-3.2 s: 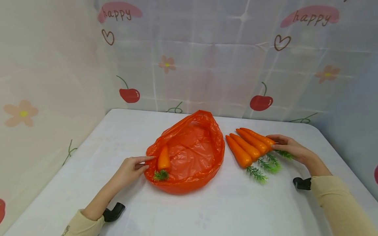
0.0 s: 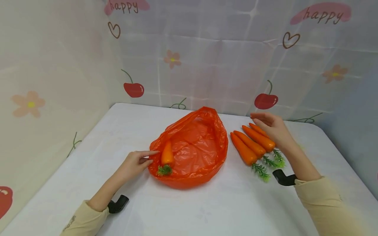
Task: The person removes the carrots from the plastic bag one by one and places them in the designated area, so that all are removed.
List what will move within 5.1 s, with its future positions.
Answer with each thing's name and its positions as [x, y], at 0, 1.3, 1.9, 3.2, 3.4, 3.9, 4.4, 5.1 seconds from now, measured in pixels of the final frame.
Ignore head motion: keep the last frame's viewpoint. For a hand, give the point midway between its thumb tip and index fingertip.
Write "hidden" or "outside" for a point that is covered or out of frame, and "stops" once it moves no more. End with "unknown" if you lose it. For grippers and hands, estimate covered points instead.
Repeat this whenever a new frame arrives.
orange toy carrot with green leaves: [167, 154] [167, 154] [166, 154] [171, 157] [175, 156] [186, 156] [203, 141] [257, 136]
right hand: [252, 119] [175, 152] [173, 151] [174, 155] [179, 156] [193, 157] [212, 144] [269, 139]

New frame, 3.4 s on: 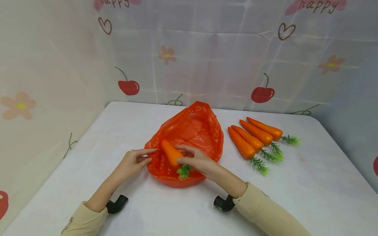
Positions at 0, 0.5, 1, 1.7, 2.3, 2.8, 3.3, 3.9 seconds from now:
orange toy carrot with green leaves: [172, 153] [183, 153] [200, 137] [254, 130] [282, 119] [280, 120] [275, 122] hidden
right hand: [177, 153] [191, 154] [210, 140] [267, 133] [294, 123] [292, 121] [286, 121] unknown

